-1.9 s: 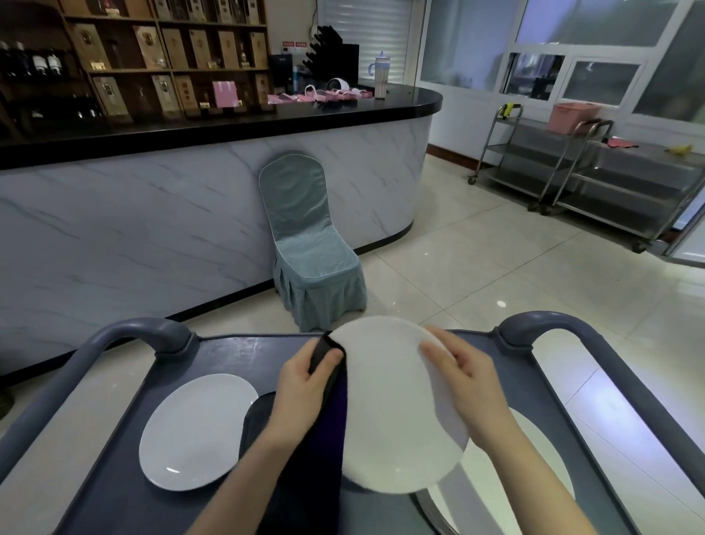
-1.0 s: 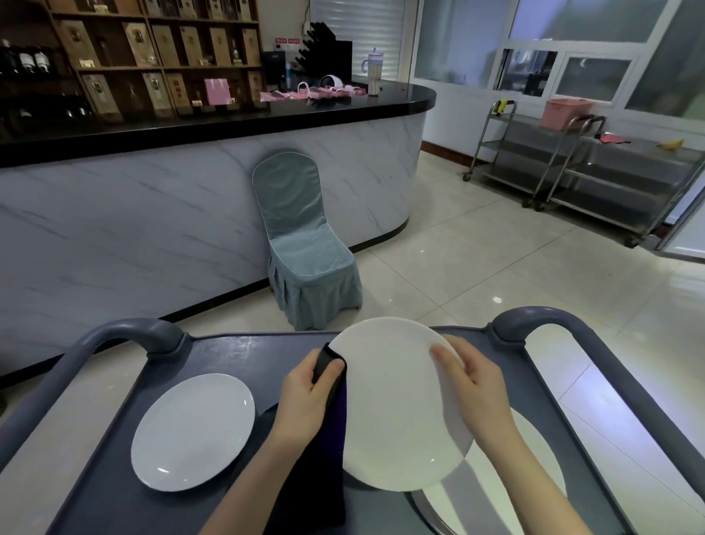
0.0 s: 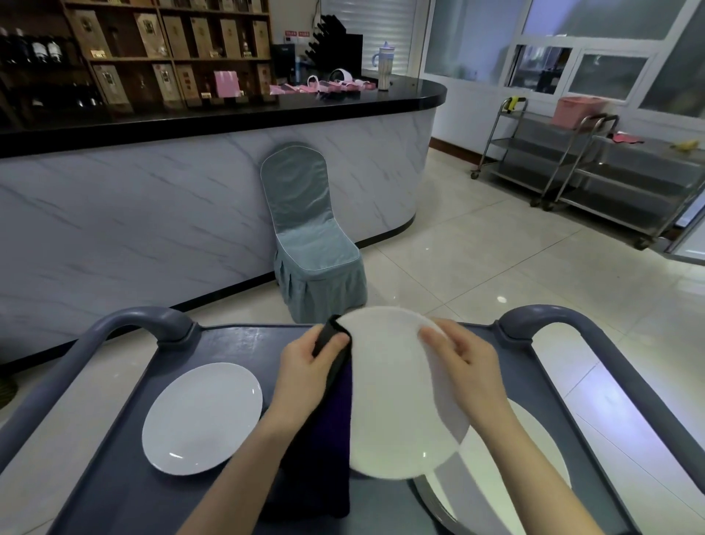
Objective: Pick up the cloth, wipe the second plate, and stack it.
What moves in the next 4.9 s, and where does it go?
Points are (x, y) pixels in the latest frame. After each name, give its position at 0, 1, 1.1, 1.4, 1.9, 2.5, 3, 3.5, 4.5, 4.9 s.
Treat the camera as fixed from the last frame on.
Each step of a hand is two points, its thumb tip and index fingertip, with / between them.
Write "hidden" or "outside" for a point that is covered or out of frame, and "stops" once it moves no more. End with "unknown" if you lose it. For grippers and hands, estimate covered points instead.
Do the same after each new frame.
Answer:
white plate: (392, 393) (392, 412) (392, 428) (388, 395) (387, 386) (390, 416) (367, 360) (374, 365) (348, 351) (359, 359)
purple and dark gray cloth: (317, 436) (314, 437) (317, 439) (321, 450) (319, 431) (303, 428) (312, 435) (325, 438) (308, 439) (300, 439)
left hand: (341, 333)/(342, 349) (350, 351)/(347, 360) (368, 362)/(357, 370) (329, 358)/(339, 359) (335, 332)/(341, 341) (368, 348)/(356, 356) (310, 326)/(319, 335) (312, 342)/(325, 346) (289, 342)/(300, 350) (297, 337)/(308, 343)
right hand: (426, 327)/(415, 329) (416, 347)/(405, 354) (394, 357)/(388, 368) (427, 333)/(416, 343) (423, 320)/(417, 342) (380, 340)/(404, 359) (416, 323)/(414, 320) (427, 323)/(425, 353) (399, 367)/(412, 327) (392, 399)/(361, 388)

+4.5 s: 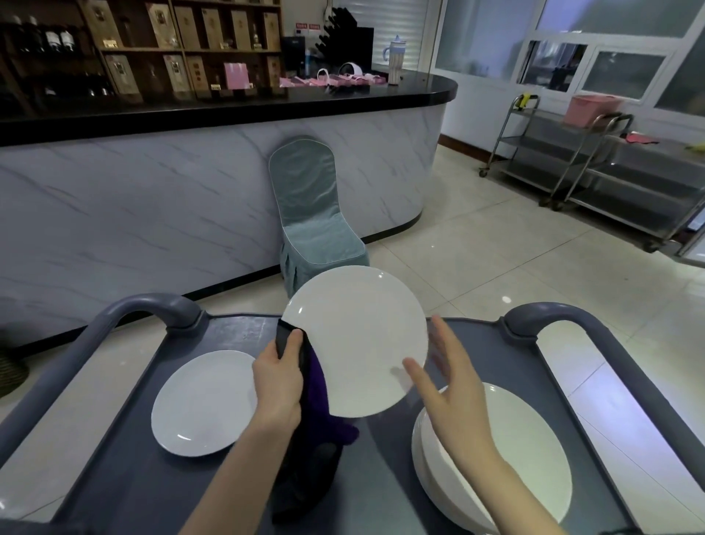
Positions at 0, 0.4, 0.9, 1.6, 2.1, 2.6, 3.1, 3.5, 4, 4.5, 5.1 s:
white plate: (355, 341) (366, 348) (376, 367) (374, 362) (392, 350) (386, 336) (389, 324) (378, 345) stops
purple and dark gray cloth: (314, 425) (306, 424) (310, 386) (316, 384) (301, 410) (295, 400) (315, 410) (319, 406) (305, 412) (301, 418) (312, 433)
left hand: (297, 330)/(307, 338) (305, 326)/(316, 331) (369, 334)/(362, 291) (391, 375)/(390, 318) (354, 387)/(339, 341) (342, 365)/(329, 323) (374, 390)/(367, 345) (385, 360)/(392, 315) (364, 376)/(358, 334) (361, 371)/(354, 334) (354, 388)/(364, 381)
right hand: (405, 356)/(419, 318) (397, 388)/(367, 375) (388, 334)/(379, 307) (400, 335)/(386, 310) (429, 329)/(418, 304) (426, 316)/(416, 292) (426, 307)/(419, 285) (403, 330)/(394, 305) (406, 334)/(401, 310) (403, 338)/(400, 311) (397, 341)/(396, 309)

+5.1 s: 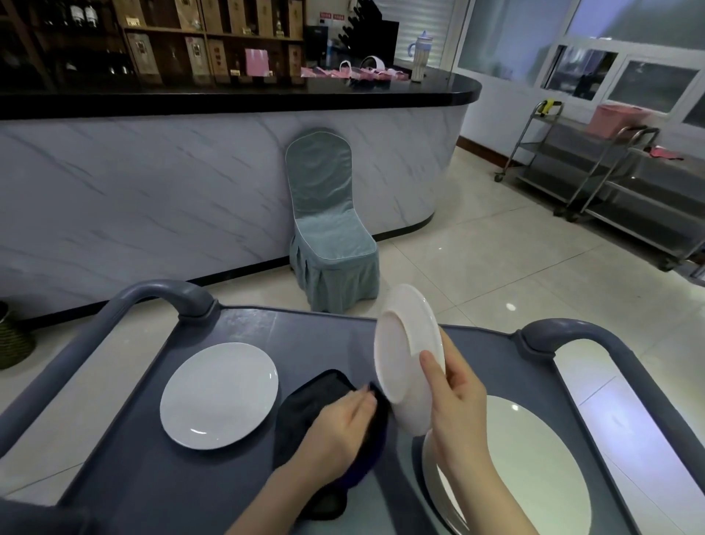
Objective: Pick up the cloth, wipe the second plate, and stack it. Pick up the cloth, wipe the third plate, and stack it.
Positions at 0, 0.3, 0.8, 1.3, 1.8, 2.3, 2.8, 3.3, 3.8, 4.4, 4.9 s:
white plate: (409, 357) (337, 362) (262, 371) (221, 389) stops
white plate: (513, 474) (513, 474) (513, 474) (513, 474) (513, 474) (513, 474) (513, 474) (491, 478) (475, 455) (412, 414) (410, 416)
purple and dark gray cloth: (322, 436) (325, 449) stops
left hand: (373, 397)/(382, 389) (310, 326)/(314, 320) (210, 389)/(204, 361) (167, 410)/(164, 384) (167, 412)/(167, 389) (227, 386)/(233, 372) (434, 428)/(430, 407) (450, 452)/(456, 421) (424, 441)/(435, 408) (338, 382)/(349, 370) (329, 385)/(325, 375)
right hand: (424, 353)/(427, 320) (346, 385)/(332, 348) (315, 377)/(320, 358) (272, 400)/(275, 378) (274, 403)/(270, 379) (312, 375)/(308, 362) (517, 448)/(527, 422) (548, 485)/(562, 447) (541, 455)/(538, 424) (465, 401)/(458, 378) (455, 383)/(447, 365)

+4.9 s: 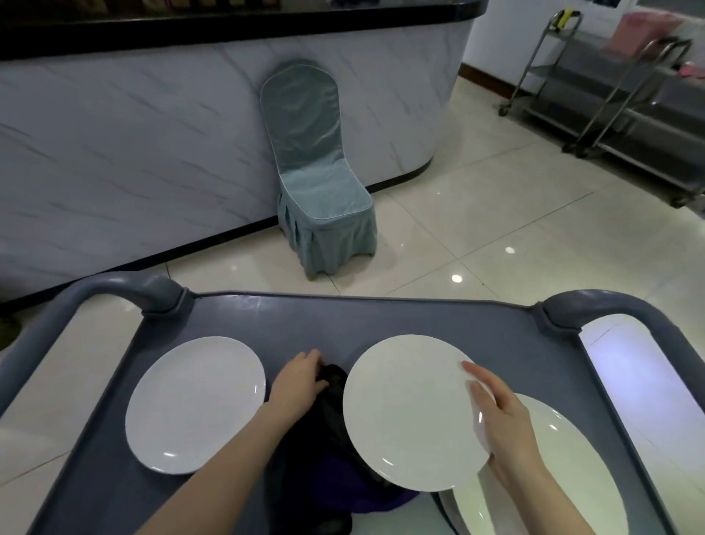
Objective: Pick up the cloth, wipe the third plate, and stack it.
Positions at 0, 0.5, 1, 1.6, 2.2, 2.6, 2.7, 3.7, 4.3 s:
white plate: (418, 411) (401, 410) (409, 390) (402, 408) (399, 418) (392, 415) (391, 422) (427, 401) (426, 463)
purple and dark gray cloth: (325, 452) (303, 440) (338, 433) (348, 463) (351, 458) (340, 440) (339, 438) (322, 452) (366, 507)
left hand: (324, 381)/(319, 369) (297, 315)/(298, 330) (382, 415)/(409, 401) (388, 391)/(389, 335) (407, 392)/(421, 343) (423, 439)/(446, 390) (407, 399)/(421, 351) (399, 489)/(414, 426) (435, 390)/(410, 377)
right hand: (473, 384)/(463, 364) (451, 382)/(444, 359) (473, 378)/(471, 352) (472, 380)/(476, 350) (466, 382)/(473, 358) (462, 385)/(468, 361) (458, 388)/(464, 363) (507, 374)/(512, 351) (442, 392)/(424, 370)

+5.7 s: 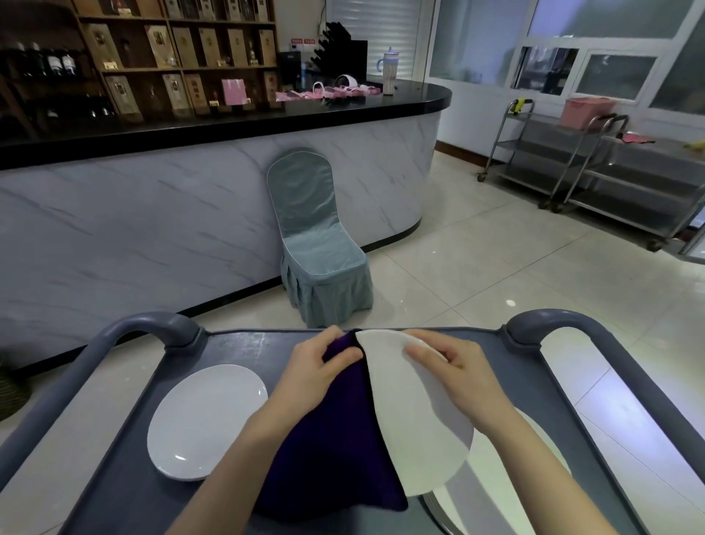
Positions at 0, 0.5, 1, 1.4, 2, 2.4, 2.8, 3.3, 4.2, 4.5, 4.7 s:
white plate: (399, 413) (387, 395) (389, 392) (394, 407) (387, 391) (386, 395) (393, 391) (394, 395) (372, 378) (390, 405) (375, 370)
purple and dark gray cloth: (333, 439) (310, 432) (321, 441) (321, 435) (324, 434) (308, 433) (324, 445) (321, 446) (308, 441) (311, 440) (322, 440)
left hand: (357, 346)/(352, 352) (335, 340)/(334, 355) (328, 347)/(336, 357) (345, 346)/(346, 359) (330, 343)/(339, 347) (340, 342)/(341, 352) (330, 354)/(339, 357) (337, 355)/(345, 350) (312, 343)/(320, 348) (344, 350)/(347, 356) (310, 354)/(320, 348)
right hand: (411, 342)/(395, 336) (411, 346)/(411, 329) (433, 339)/(419, 337) (416, 340)/(404, 345) (423, 330)/(414, 344) (407, 340)/(403, 323) (424, 333)/(416, 343) (429, 337)/(418, 337) (418, 347)/(421, 322) (395, 344)/(390, 354) (426, 337)/(414, 339)

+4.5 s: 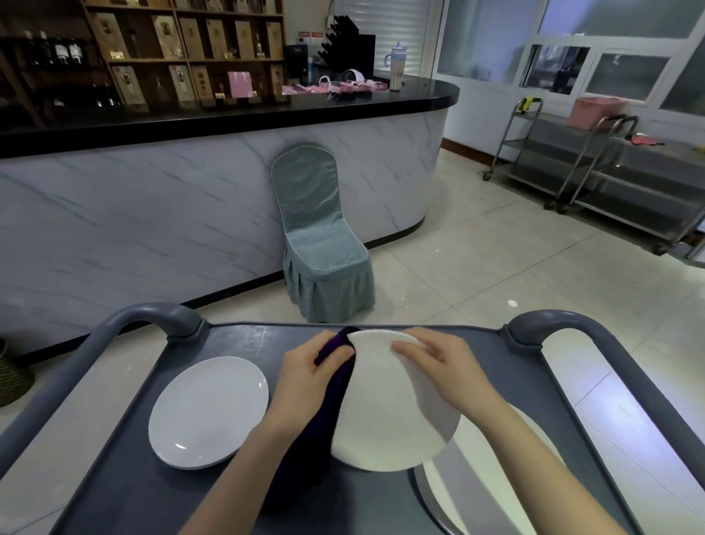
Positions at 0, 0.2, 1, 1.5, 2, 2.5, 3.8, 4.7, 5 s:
white plate: (390, 400) (376, 365) (380, 376) (381, 372) (388, 401) (381, 415) (365, 352) (381, 350) (384, 377)
purple and dark gray cloth: (311, 432) (321, 434) (310, 433) (314, 431) (302, 438) (295, 444) (317, 408) (325, 387) (333, 397)
left hand: (345, 345)/(349, 351) (311, 348)/(322, 343) (316, 346)/(326, 347) (318, 341)/(332, 340) (344, 343)/(346, 354) (353, 353)/(349, 365) (314, 307)/(338, 310) (391, 369)/(390, 318) (362, 329)/(358, 289)
right hand: (397, 340)/(392, 350) (428, 334)/(416, 336) (425, 334)/(418, 337) (428, 327)/(425, 346) (390, 335)/(397, 355) (376, 351)/(384, 366) (368, 390)/(353, 365) (401, 337)/(389, 343) (386, 360)/(376, 371)

